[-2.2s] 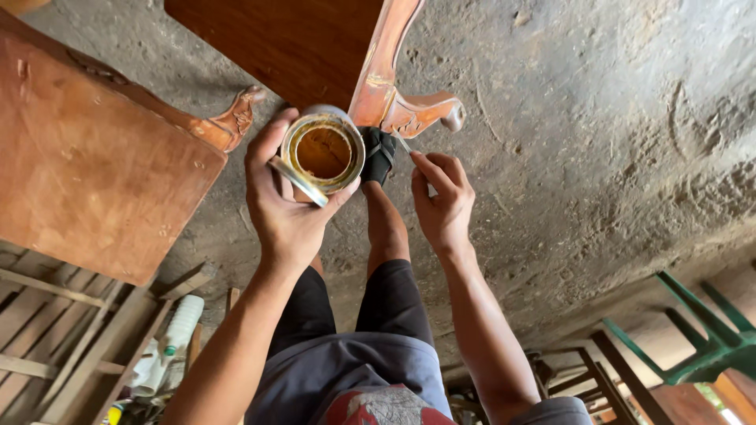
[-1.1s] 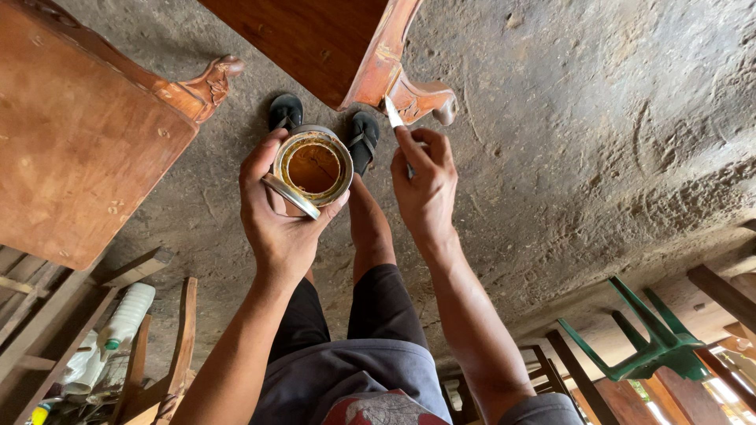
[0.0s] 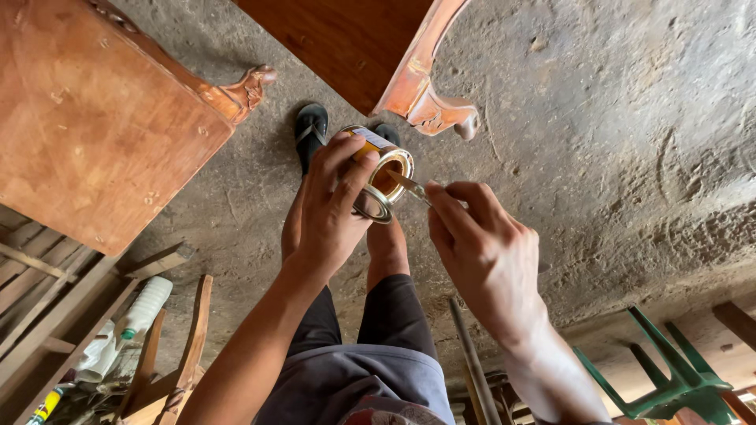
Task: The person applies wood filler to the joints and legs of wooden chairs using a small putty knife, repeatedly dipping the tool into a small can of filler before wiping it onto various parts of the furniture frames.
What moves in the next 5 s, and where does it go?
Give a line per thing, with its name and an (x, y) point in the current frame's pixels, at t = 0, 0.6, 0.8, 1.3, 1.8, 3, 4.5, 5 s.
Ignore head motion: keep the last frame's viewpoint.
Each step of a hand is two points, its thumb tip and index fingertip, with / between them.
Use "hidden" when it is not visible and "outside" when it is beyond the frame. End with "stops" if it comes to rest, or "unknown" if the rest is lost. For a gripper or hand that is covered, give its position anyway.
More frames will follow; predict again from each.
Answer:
small tin of wood filler with its lid: (377, 168) (384, 172) (364, 166) (361, 167) (368, 167) (369, 157) (365, 144) (363, 145)
small putty knife with dark handle: (423, 194) (421, 194) (446, 192) (436, 142) (433, 142) (466, 124) (480, 105) (458, 103)
left hand: (386, 190)/(374, 154) (395, 197)/(375, 155) (374, 192)/(341, 145) (376, 192)/(340, 145) (381, 193)/(348, 144) (383, 187)/(346, 133) (383, 171)/(339, 119) (383, 173)/(338, 121)
right hand: (432, 209)/(432, 188) (424, 199)/(424, 178) (450, 202)/(449, 179) (437, 158)/(436, 135) (434, 162)/(437, 141) (458, 132)/(449, 114) (469, 114)/(459, 94) (470, 112)/(465, 95)

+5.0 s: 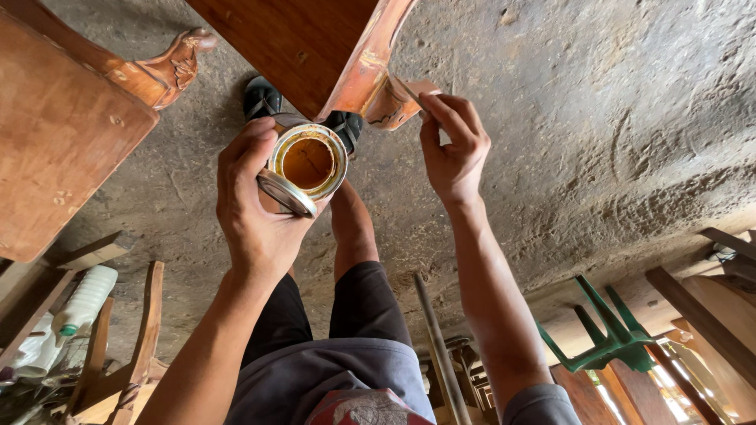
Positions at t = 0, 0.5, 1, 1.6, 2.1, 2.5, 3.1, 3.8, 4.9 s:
small tin of wood filler with its lid: (306, 161) (316, 169) (312, 178) (305, 177) (298, 175) (290, 177) (291, 186) (344, 351) outside
small putty knife with dark handle: (417, 103) (392, 133) (377, 141) (366, 146) (392, 148) (410, 122) (383, 157) (373, 302) outside
left hand: (332, 188)/(271, 138) (336, 197)/(283, 148) (331, 206)/(283, 152) (320, 207)/(278, 150) (315, 208)/(272, 150) (308, 207)/(261, 152) (309, 219)/(264, 158) (340, 366)/(342, 336) outside
right hand: (431, 112)/(424, 95) (398, 144)/(400, 121) (374, 159)/(385, 136) (363, 160)/(372, 142) (392, 159)/(398, 141) (412, 133)/(414, 114) (385, 171)/(389, 152) (366, 319)/(379, 291) outside

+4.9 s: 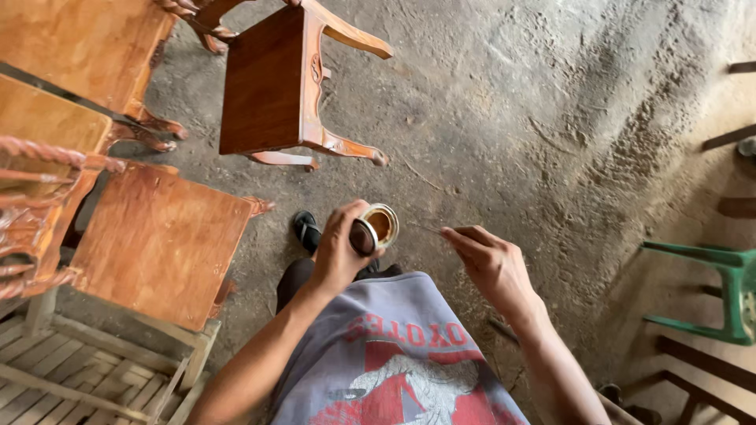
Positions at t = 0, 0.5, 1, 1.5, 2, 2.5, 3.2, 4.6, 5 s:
small tin of wood filler with its lid: (376, 227) (370, 276) (312, 285) (260, 292) (228, 272) (268, 275) (386, 170) (298, 32) (327, 23)
small putty knife with dark handle: (442, 233) (467, 274) (351, 295) (288, 289) (319, 253) (321, 269) (437, 170) (241, 43) (282, 57)
left hand: (384, 250)/(364, 206) (377, 298)/(357, 257) (319, 308)/(294, 264) (266, 303)/(241, 271) (241, 293)/(203, 248) (275, 306)/(256, 242) (396, 195)/(374, 140) (321, 32)/(259, 23) (346, 8)/(298, 38)
right hand: (454, 251)/(439, 229) (477, 286)/(475, 267) (361, 306)/(354, 294) (296, 290)/(302, 289) (320, 250)/(329, 256) (303, 279)/(307, 263) (424, 168)/(416, 168) outside outside

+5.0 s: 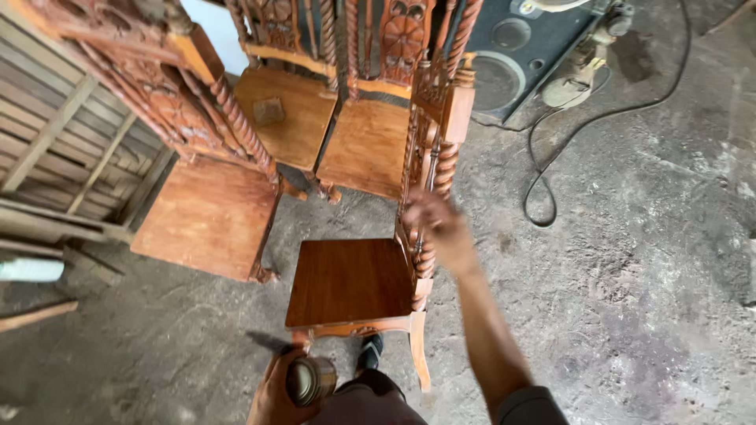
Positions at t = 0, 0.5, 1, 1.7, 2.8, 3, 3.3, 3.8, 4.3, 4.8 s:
small tin of wood filler with its lid: (311, 380) (375, 401) outside outside outside (480, 408) (450, 342) (406, 291) (397, 257) (411, 257)
small putty knife with dark handle: (274, 344) (396, 349) outside outside outside (529, 416) (510, 354) (461, 297) (496, 211) (464, 126)
left hand: (321, 401)/(301, 352) outside/(376, 372) outside outside outside outside/(467, 375) (456, 368)/(434, 313) (420, 316)/(387, 266) (411, 275)/(377, 240) (425, 272)/(394, 246)
right hand: (419, 212)/(413, 193) (374, 353)/(368, 359) outside outside outside outside/(530, 419) (525, 375)/(519, 363) (466, 312)/(458, 287) (500, 215)/(496, 206) (481, 147)/(477, 140)

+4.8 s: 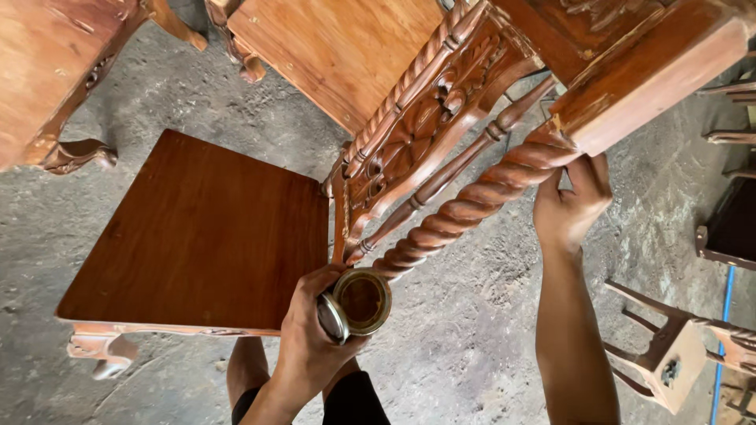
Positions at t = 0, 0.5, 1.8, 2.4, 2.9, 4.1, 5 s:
small tin of wood filler with its lid: (357, 303) (365, 301) (373, 295) (376, 296) (378, 285) (348, 344) outside
small putty knife with dark handle: (553, 104) hidden hidden (548, 89) hidden (534, 299) outside
left hand: (370, 336)/(336, 273) (379, 327)/(344, 269) (386, 322)/(352, 268) (388, 323)/(355, 268) (390, 307)/(353, 254) (350, 374)/(326, 306) outside
right hand: (555, 157)/(558, 143) (556, 137)/(557, 131) (581, 146)/(574, 130) (608, 154)/(579, 125) (609, 145)/(582, 126) (526, 307)/(539, 290) outside

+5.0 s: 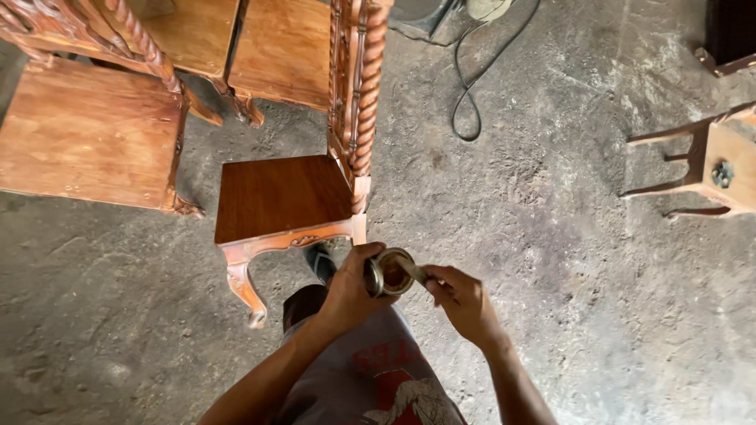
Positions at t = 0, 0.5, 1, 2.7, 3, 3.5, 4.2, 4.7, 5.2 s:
small tin of wood filler with its lid: (391, 273) outside outside (51, 205) (41, 191) (49, 180) (11, 239) outside (33, 301)
small putty knife with dark handle: (423, 277) outside outside outside outside outside outside outside (22, 259)
carved wooden chair with twisted posts: (331, 175) (331, 175) (331, 175) (331, 175) (292, 113) (289, 115) (276, 181) (277, 239) (294, 252)
left hand: (394, 296)/(376, 246) outside outside (43, 203)/(39, 175) (29, 183)/(25, 157) (58, 200)/(40, 147) (18, 262)/(8, 206) outside/(3, 286) (29, 327)/(45, 269)
right hand: (436, 281)/(428, 272) outside outside outside outside outside (429, 84)/(446, 79) (462, 232)/(496, 214) (482, 280)/(522, 265)

